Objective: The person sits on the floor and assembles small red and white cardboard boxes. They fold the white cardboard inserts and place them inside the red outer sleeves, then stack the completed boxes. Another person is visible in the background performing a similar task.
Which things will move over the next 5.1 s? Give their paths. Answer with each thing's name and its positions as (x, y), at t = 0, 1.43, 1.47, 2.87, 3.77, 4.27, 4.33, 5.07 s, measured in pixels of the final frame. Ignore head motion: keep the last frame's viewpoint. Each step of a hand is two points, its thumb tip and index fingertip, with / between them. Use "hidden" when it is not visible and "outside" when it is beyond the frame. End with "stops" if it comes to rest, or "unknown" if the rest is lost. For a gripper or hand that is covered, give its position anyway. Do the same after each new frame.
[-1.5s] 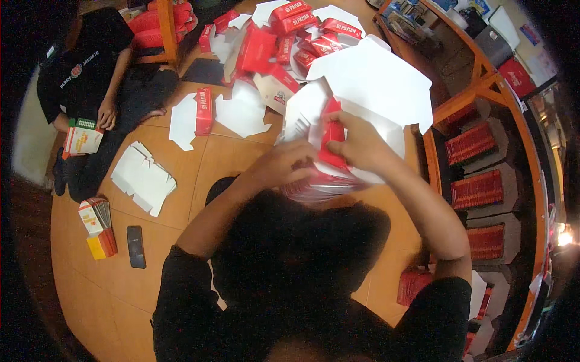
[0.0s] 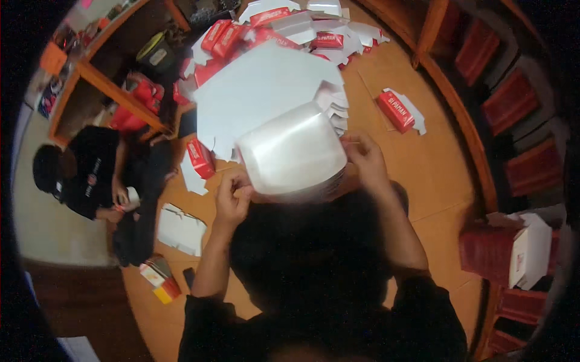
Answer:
stack of nested red and white boxes: (285, 140) (287, 134) (287, 134) (286, 138) (300, 140) (301, 137) (301, 138) (299, 149)
left hand: (249, 186)/(247, 180) (312, 124)/(310, 134) (313, 125)/(310, 135) (342, 147)/(329, 146) (269, 150)/(262, 147) (274, 147)/(264, 141) (275, 148)/(265, 142) (270, 169)/(261, 162)
right hand: (343, 147)/(341, 143) (323, 135)/(329, 139) (323, 135)/(329, 139) (328, 127)/(329, 133) (333, 106)/(333, 113) (337, 107)/(333, 115) (338, 108)/(334, 113) (336, 128)/(337, 133)

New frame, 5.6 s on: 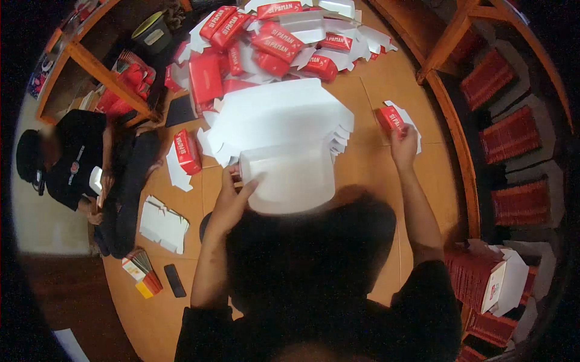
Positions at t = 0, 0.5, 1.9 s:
red and white Si Paman box: (396, 124) (384, 100) (401, 189)
left hand: (254, 181)/(243, 167) (243, 185)/(231, 170) (235, 162)/(235, 160)
right hand: (394, 128)/(402, 126) (394, 129)/(392, 127) (340, 174)/(342, 163)

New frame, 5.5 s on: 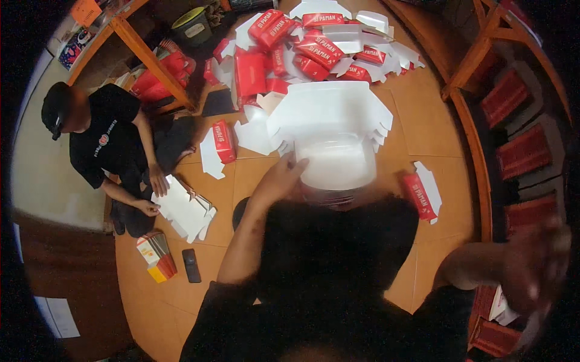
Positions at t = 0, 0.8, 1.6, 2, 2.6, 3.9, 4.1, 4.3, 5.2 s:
stack of nested red and white boxes: (333, 152) (326, 151) (325, 151) (327, 146) (314, 156) stops
red and white Si Paman box: (421, 193) (432, 172) (436, 171) (386, 136) (313, 224) (296, 250) (297, 253) (295, 265) (294, 273)
left hand: (306, 162)/(295, 157) (298, 156)/(283, 149) (306, 118)/(305, 115) (320, 105)/(318, 101) (286, 230)/(294, 215) (305, 288)/(299, 283) (298, 280)/(295, 279) (293, 285)/(288, 287) (291, 286)/(290, 287)

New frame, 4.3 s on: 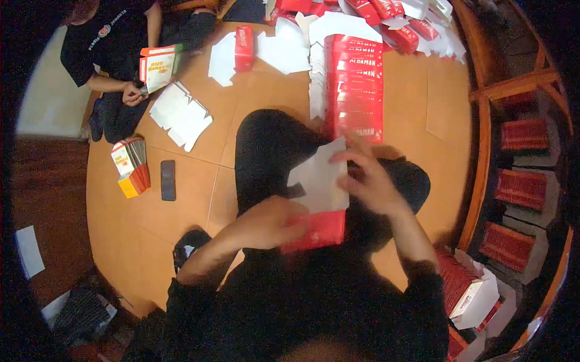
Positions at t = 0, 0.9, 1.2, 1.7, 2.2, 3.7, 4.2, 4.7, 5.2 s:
red and white Si Paman box: (319, 201) (312, 211) (314, 210) (314, 209) (314, 211) (331, 190) (384, 195) (361, 213) (373, 219)
left hand: (308, 225)/(298, 227) (305, 226)/(300, 227) (309, 224)/(302, 227) (306, 221)/(302, 225) (303, 227)/(305, 225) (310, 177)/(310, 155) (348, 205)/(347, 184) (292, 235)/(302, 213) (325, 249)/(325, 237)
right hand: (338, 178)/(339, 163) (324, 227)/(309, 190) (331, 211)/(315, 187) (330, 220)/(321, 203) (332, 213)/(308, 189) (348, 220)/(357, 178) (420, 198)/(409, 177) (419, 215)/(406, 190) (424, 223)/(409, 197)

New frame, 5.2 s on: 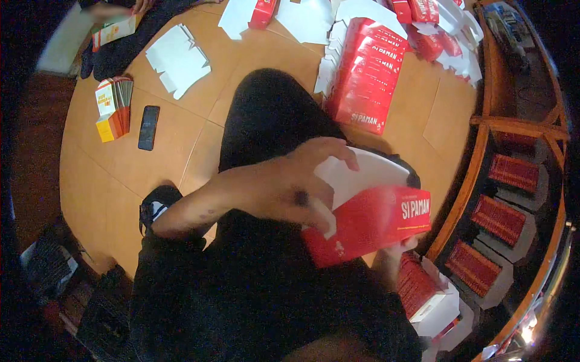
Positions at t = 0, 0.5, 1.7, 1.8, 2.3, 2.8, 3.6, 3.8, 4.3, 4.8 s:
red and white Si Paman box: (367, 210) (349, 212) (341, 259) (336, 259) (333, 249) (333, 249) (331, 282) (327, 279) (331, 263) (323, 262)
left hand: (317, 233)/(320, 220) (286, 162)/(319, 137) (308, 216)/(346, 209) (333, 243)/(342, 206) (335, 237)/(348, 209) (317, 223)/(339, 210) (298, 288)/(350, 259) (310, 259)/(343, 256) (274, 229)/(318, 221) (277, 228)/(318, 225)
right hand: (411, 225)/(401, 196) (419, 246)/(413, 208) (426, 272)/(391, 236) (413, 268)/(378, 226) (375, 248)/(355, 214) (374, 245)/(352, 213) (379, 310)/(353, 269) (373, 309)/(353, 263) (396, 281)/(368, 254) (373, 289)/(369, 277)

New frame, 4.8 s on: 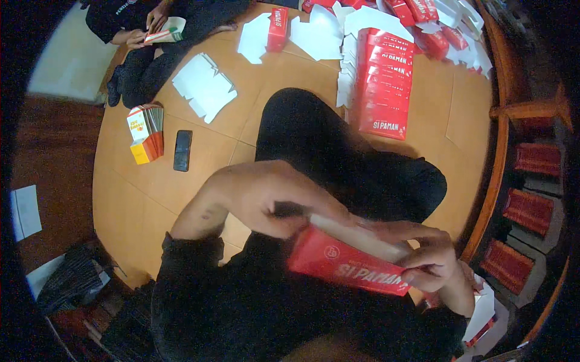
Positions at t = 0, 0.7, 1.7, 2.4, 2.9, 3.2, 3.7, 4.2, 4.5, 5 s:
red and white Si Paman box: (352, 256) (337, 262) (338, 265) (362, 265) (355, 258) (360, 255) (442, 106) (417, 127) (411, 131) (405, 147)
left hand: (308, 226)/(344, 220) (307, 242)/(332, 243) (335, 243)/(356, 239) (336, 262)/(360, 244) (315, 246)/(330, 239) (327, 232)/(337, 230) (348, 84)/(352, 89) (386, 52)/(380, 50) (387, 54)/(381, 55) (402, 60)/(397, 60)
right hand: (401, 281)/(397, 270) (368, 283)/(356, 264) (352, 262)/(337, 235) (388, 280)/(363, 230) (377, 263)/(354, 223) (360, 260)/(346, 218) (463, 111)/(444, 98) (432, 126)/(417, 119) (424, 132)/(412, 124) (414, 150)/(409, 142)

